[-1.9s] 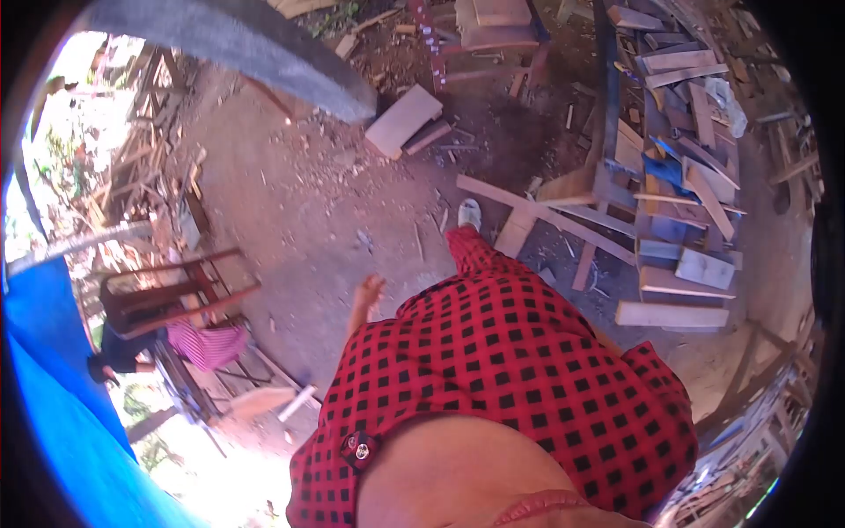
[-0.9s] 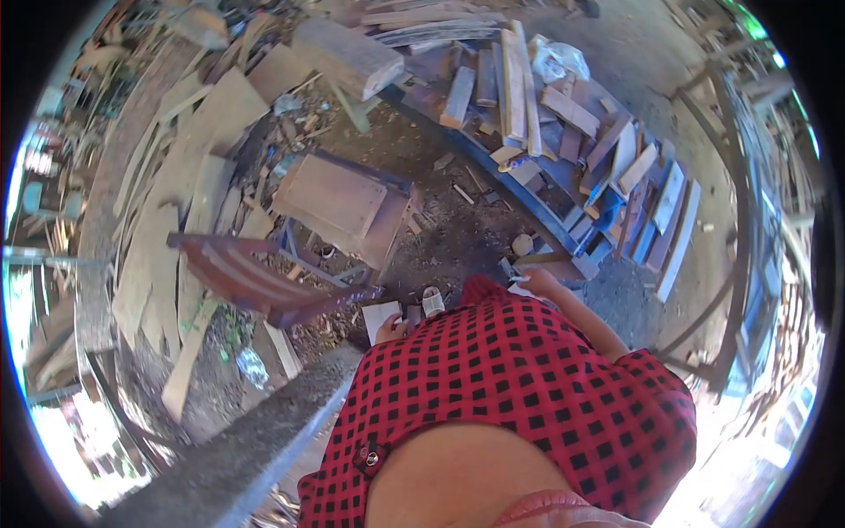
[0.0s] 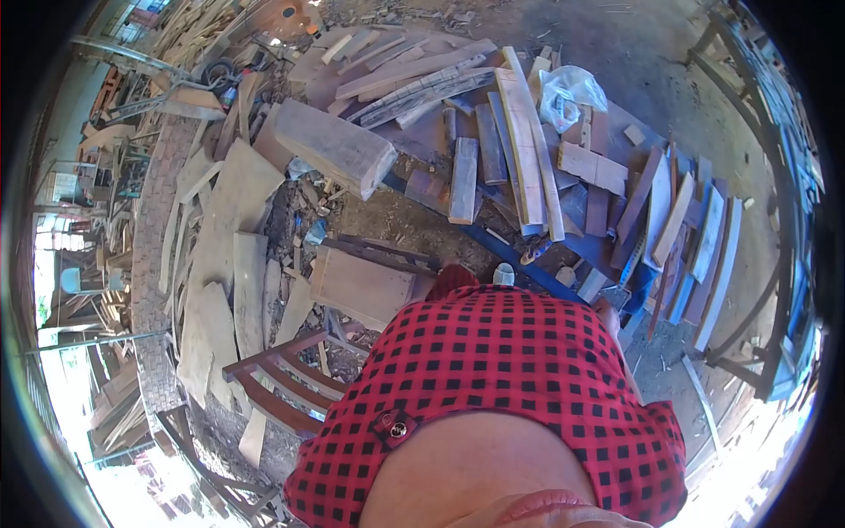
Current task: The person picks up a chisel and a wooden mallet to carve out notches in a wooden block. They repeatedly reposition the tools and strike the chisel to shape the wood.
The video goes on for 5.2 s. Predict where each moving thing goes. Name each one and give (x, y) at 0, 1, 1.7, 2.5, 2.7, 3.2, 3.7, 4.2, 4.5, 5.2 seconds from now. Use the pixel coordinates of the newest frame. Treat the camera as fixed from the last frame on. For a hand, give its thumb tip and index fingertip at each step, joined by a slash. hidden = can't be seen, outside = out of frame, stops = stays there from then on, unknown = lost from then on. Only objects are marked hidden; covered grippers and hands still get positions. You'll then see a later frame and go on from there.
rectangular wooden mallet block: (463, 180) (463, 180) (463, 180) (463, 180) (451, 180) (475, 170) (473, 217) (472, 225) stops
wooden-handled chisel: (450, 129) (450, 129) (450, 129) (450, 129) (450, 129) (450, 129) (451, 136) (453, 121) (437, 130) (452, 149)
left hand: (424, 303)/(418, 296) (372, 111)/(366, 89) (368, 121)/(365, 96) (369, 122)/(368, 101) (368, 123)/(366, 101) (365, 129)/(364, 112) (441, 136)/(432, 111) (444, 117)/(443, 112) (423, 127)/(427, 125) (444, 165)/(439, 160)
right hand: (584, 309)/(594, 313) (586, 301)/(590, 314) (437, 182)/(463, 162) (426, 179)/(466, 151) (429, 180)/(465, 156) (450, 184)/(464, 165) (435, 230)/(467, 216) (436, 238)/(468, 223) stops

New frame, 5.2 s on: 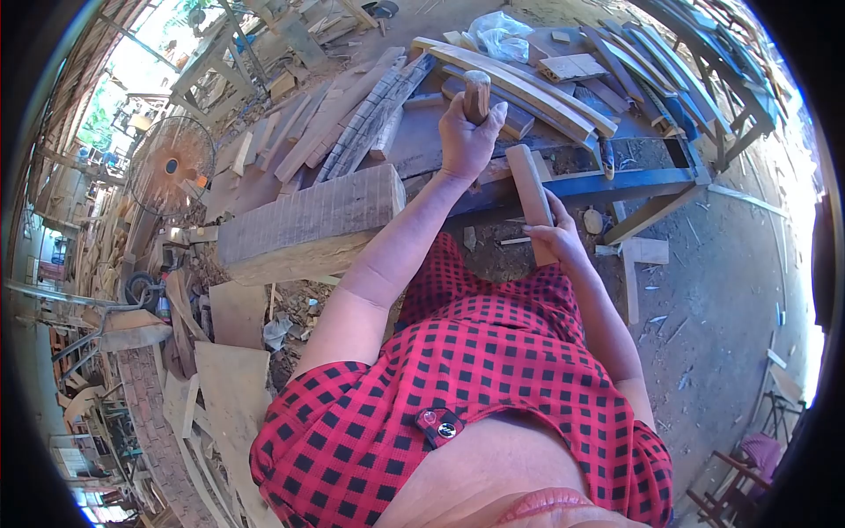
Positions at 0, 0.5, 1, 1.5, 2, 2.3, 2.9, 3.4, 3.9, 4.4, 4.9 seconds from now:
rectangular wooden mallet block: (532, 198) (563, 166) (628, 93) (702, 118) (595, 157) (589, 147) (514, 191) (515, 193) (369, 125) (332, 105) (264, 85)
wooden-handled chisel: (475, 111) (500, 124) (523, 142) (542, 160) (551, 168) (549, 162) (402, 135) (416, 146) (423, 158) stops
left hand: (499, 109)/(485, 112) (525, 135)/(508, 124) (540, 150)/(530, 140) (540, 170)/(532, 149) (538, 177)/(533, 156) (535, 176)/(529, 156) (411, 128)/(403, 130) (425, 137)/(417, 144) (428, 141)/(419, 149) (436, 143)/(427, 147) (437, 145)/(430, 146)
right hand: (527, 232)/(539, 189) (563, 201)/(576, 162) (611, 160)/(622, 114) (637, 155)/(645, 121) (607, 187)/(620, 155) (613, 183)/(620, 149) (524, 233)/(537, 206) (527, 230)/(542, 203) (414, 134)/(407, 85) (378, 129)/(371, 82) (354, 138)/(327, 76)

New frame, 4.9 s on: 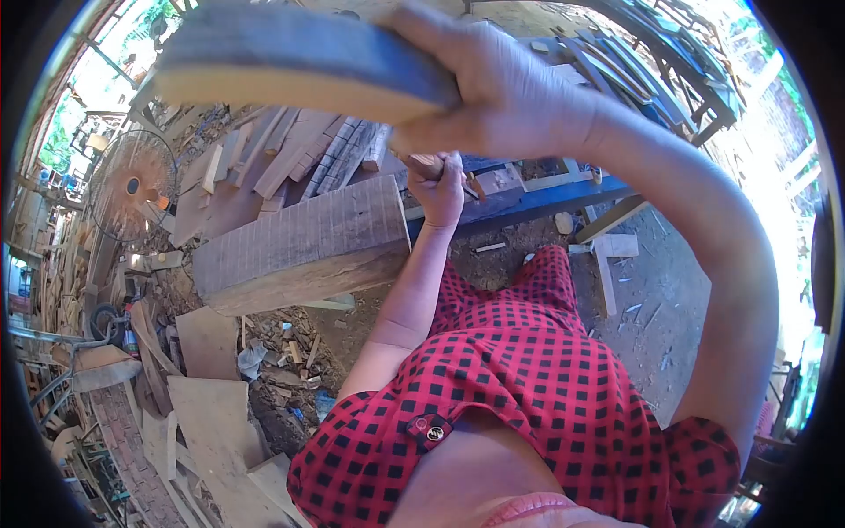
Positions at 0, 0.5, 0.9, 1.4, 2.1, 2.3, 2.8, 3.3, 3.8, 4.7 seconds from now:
rectangular wooden mallet block: (310, 66) (435, 142) (531, 190) (634, 127) (605, 161) (706, 156) (597, 170) (601, 149) (525, 199) (411, 110)
wooden-handled chisel: (429, 165) (459, 178) (457, 147) (533, 151) (545, 163) (543, 162) (542, 161) (503, 143) (412, 154) (438, 154)
left hand: (453, 155)/(447, 156) (460, 152)/(457, 160) (484, 141)/(474, 149) (542, 160)/(533, 152) (552, 172)/(546, 163) (551, 173)/(545, 161) (549, 172)/(543, 158) (517, 153)/(508, 147) (439, 139)/(429, 149) (458, 146)/(448, 145)
right hand: (425, 142)/(391, 67) (497, 172)/(480, 123) (546, 231)/(558, 208) (616, 180)/(620, 159) (629, 199)/(629, 167) (660, 187)/(668, 156) (616, 207)/(618, 170) (593, 201)/(593, 170) (534, 237)/(545, 218) (471, 131)/(457, 84)

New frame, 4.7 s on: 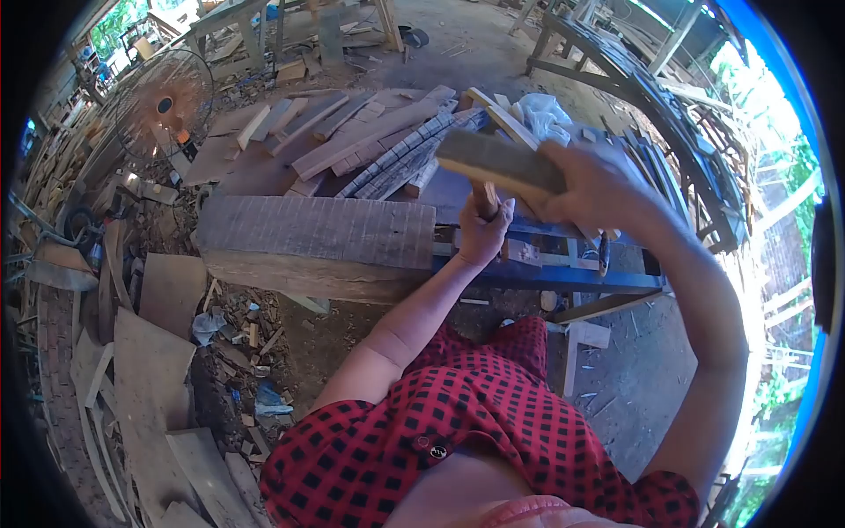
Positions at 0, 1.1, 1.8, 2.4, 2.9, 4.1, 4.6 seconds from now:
rectangular wooden mallet block: (502, 165) (507, 171) (548, 259) (582, 246) (691, 235) (570, 261) (549, 264)
wooden-handled chisel: (487, 206) (498, 210) (477, 203) (536, 202) (578, 249) (489, 194) (486, 202)
left hand: (507, 205)/(499, 202) (518, 208)/(509, 200) (504, 197)/(493, 202) (553, 215)/(546, 210) (578, 260)/(579, 246) (517, 194)/(505, 196) (511, 201)/(499, 207)
right hand: (546, 205)/(545, 160) (549, 203)/(552, 157) (550, 295)/(564, 278) (583, 285)/(589, 267) (654, 289)/(665, 257) (567, 302)/(578, 276) (557, 297)/(571, 271)

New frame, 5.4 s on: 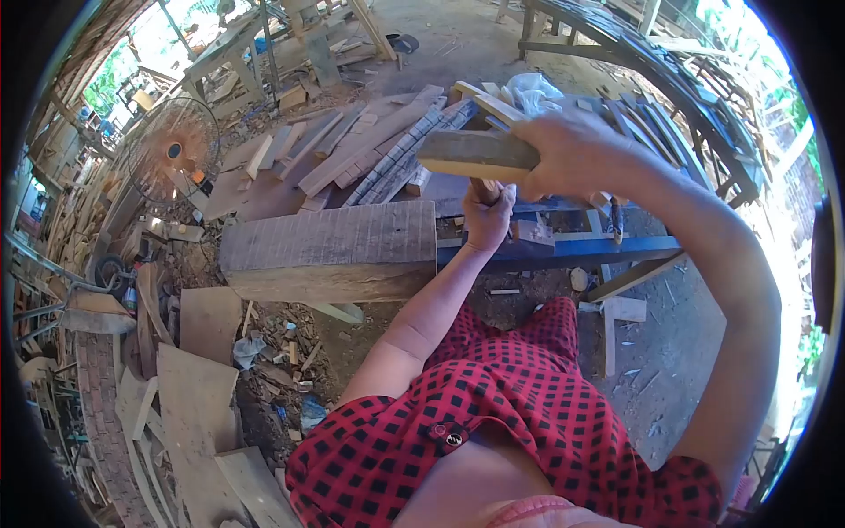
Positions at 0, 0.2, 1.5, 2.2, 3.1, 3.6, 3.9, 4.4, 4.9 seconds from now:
rectangular wooden mallet block: (481, 154) (441, 69) (562, 243) (705, 194) (569, 255) (566, 244) (591, 78) (512, 158) (550, 240)
wooden-handled chisel: (486, 193) (487, 189) (537, 185) (585, 217) (490, 181) (487, 177) (503, 183) (499, 191) (479, 189)
left hand: (509, 189)/(499, 190) (511, 190)/(501, 191) (550, 192)/(541, 191) (587, 228)/(581, 216) (512, 174)/(501, 180) (508, 177)/(498, 184) (522, 187)/(514, 176) (521, 190)/(512, 176) (503, 179)/(492, 183)
right hand: (531, 197)/(524, 147) (506, 148)/(500, 83) (567, 274)/(572, 263) (677, 253)/(685, 213) (576, 289)/(583, 265) (581, 279)/(588, 254) (580, 168)/(590, 104) (554, 198)/(551, 139) (558, 269)/(568, 253)

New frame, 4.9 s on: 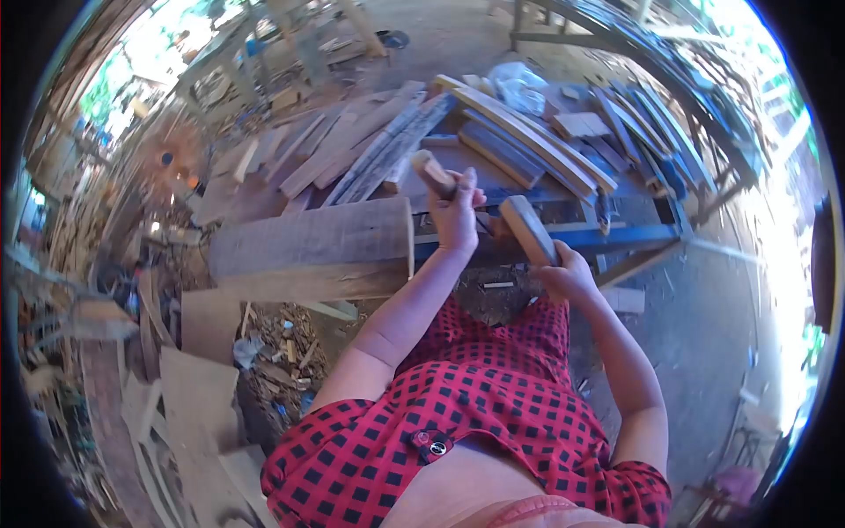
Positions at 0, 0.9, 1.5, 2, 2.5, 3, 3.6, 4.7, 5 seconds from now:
rectangular wooden mallet block: (529, 234) (528, 210) (462, 161) (487, 172) stops
wooden-handled chisel: (444, 186) (384, 109) (404, 227) (507, 183) (497, 158) stops
notched wooden block: (491, 234) (491, 234) (491, 234) (491, 234) (491, 234) (517, 234) (499, 219) (438, 155) (436, 156)
left hand: (472, 174)/(461, 178) (401, 123)/(393, 97) (392, 230)/(414, 211) (499, 195)/(514, 167) (468, 260)/(462, 207) (474, 256)/(469, 212) (457, 205)/(451, 199) (403, 151)/(397, 150) (406, 153)/(398, 152)
right hand: (537, 264)/(549, 247) (541, 250)/(554, 223) (470, 182)/(484, 159) (516, 209)/(517, 200) (505, 176)/(517, 157) (528, 253)/(544, 218) (534, 253)/(542, 227) (523, 267)/(537, 228) (522, 269)/(536, 228)

